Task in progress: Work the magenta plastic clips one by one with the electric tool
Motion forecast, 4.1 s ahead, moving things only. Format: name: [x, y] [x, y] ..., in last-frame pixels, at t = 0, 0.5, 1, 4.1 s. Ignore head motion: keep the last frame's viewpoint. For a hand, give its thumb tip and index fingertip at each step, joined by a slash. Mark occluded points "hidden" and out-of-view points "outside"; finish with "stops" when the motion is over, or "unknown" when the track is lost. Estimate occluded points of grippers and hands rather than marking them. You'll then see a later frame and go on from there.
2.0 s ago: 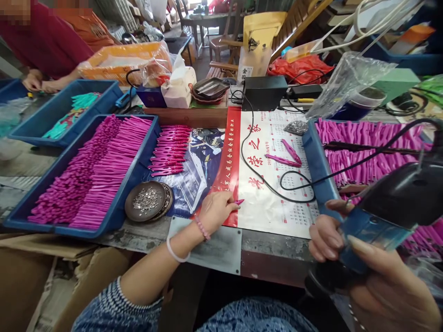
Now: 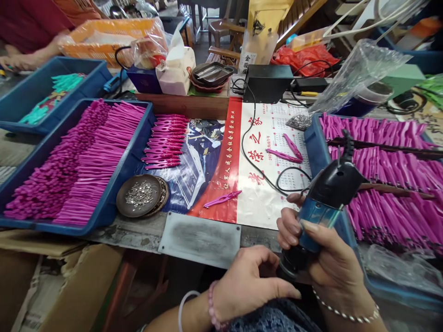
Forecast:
blue and black electric screwdriver: [320, 217] [316, 213] [313, 214] [287, 201]
magenta plastic clip: [223, 198] [223, 198] [223, 198] [221, 256]
left hand: [303, 295]/[286, 277] [299, 293]/[284, 278] [298, 294]/[292, 279] [221, 240]/[230, 243]
right hand: [308, 224]/[298, 203] [303, 222]/[294, 204] [301, 221]/[293, 204] [248, 183]/[274, 165]

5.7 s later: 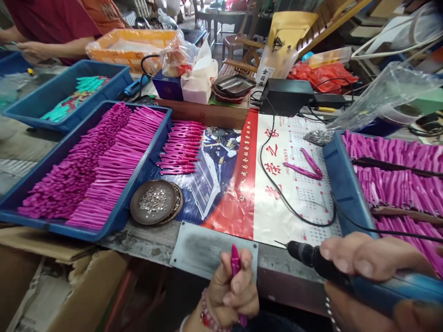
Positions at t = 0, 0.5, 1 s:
blue and black electric screwdriver: hidden [413, 312] [340, 202]
left hand: [223, 252]/[245, 261] [223, 249]/[239, 271] [238, 254]/[247, 268]

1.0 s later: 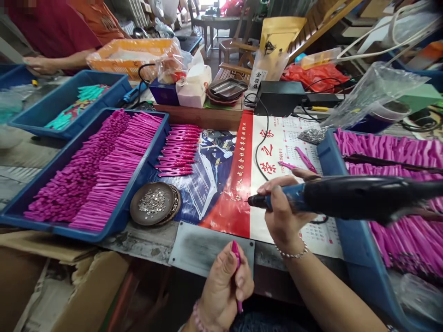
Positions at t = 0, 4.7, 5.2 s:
magenta plastic clip: [237, 272] [271, 323] [271, 316]
left hand: [232, 251]/[241, 264] [281, 320]/[276, 324] [280, 307]/[274, 314]

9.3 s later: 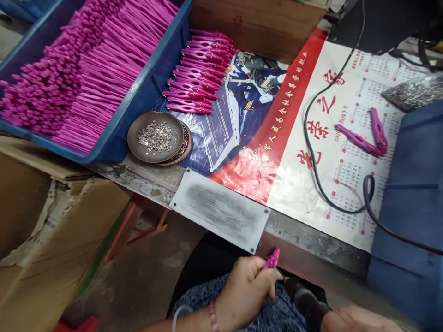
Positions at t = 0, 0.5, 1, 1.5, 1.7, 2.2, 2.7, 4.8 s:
blue and black electric screwdriver: hidden hidden [361, 248] [323, 227] [323, 227] [323, 227] [323, 227] hidden
magenta plastic clip: [269, 265] [270, 265] [269, 271] [267, 246] [267, 264] [266, 264] [263, 271] [352, 135]
left hand: [278, 270]/[272, 293] [278, 272]/[273, 294] [283, 278]/[286, 284] [281, 245]/[276, 262] [278, 256]/[267, 281] [277, 262]/[263, 285] [278, 276]/[281, 267] [237, 100]/[233, 101]

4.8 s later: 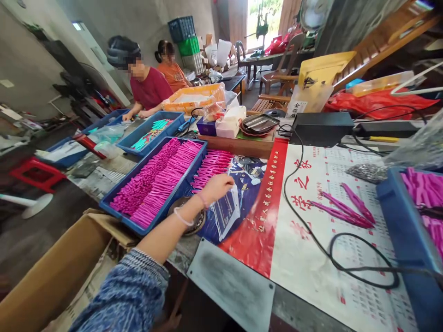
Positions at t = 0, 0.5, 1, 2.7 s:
magenta plastic clip: hidden [207, 192] [242, 247] [229, 274]
left hand: [239, 187]/[236, 187] [213, 186]/[212, 184] [249, 251]/[255, 243] [233, 248]/[245, 260]

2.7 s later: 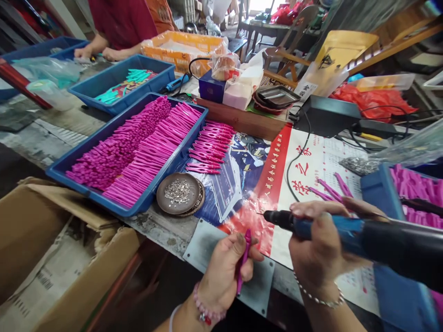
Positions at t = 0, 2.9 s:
blue and black electric screwdriver: [360, 238] outside
magenta plastic clip: [243, 261] outside
left hand: [245, 233]/[254, 243] outside
right hand: [317, 209]/[333, 208] outside

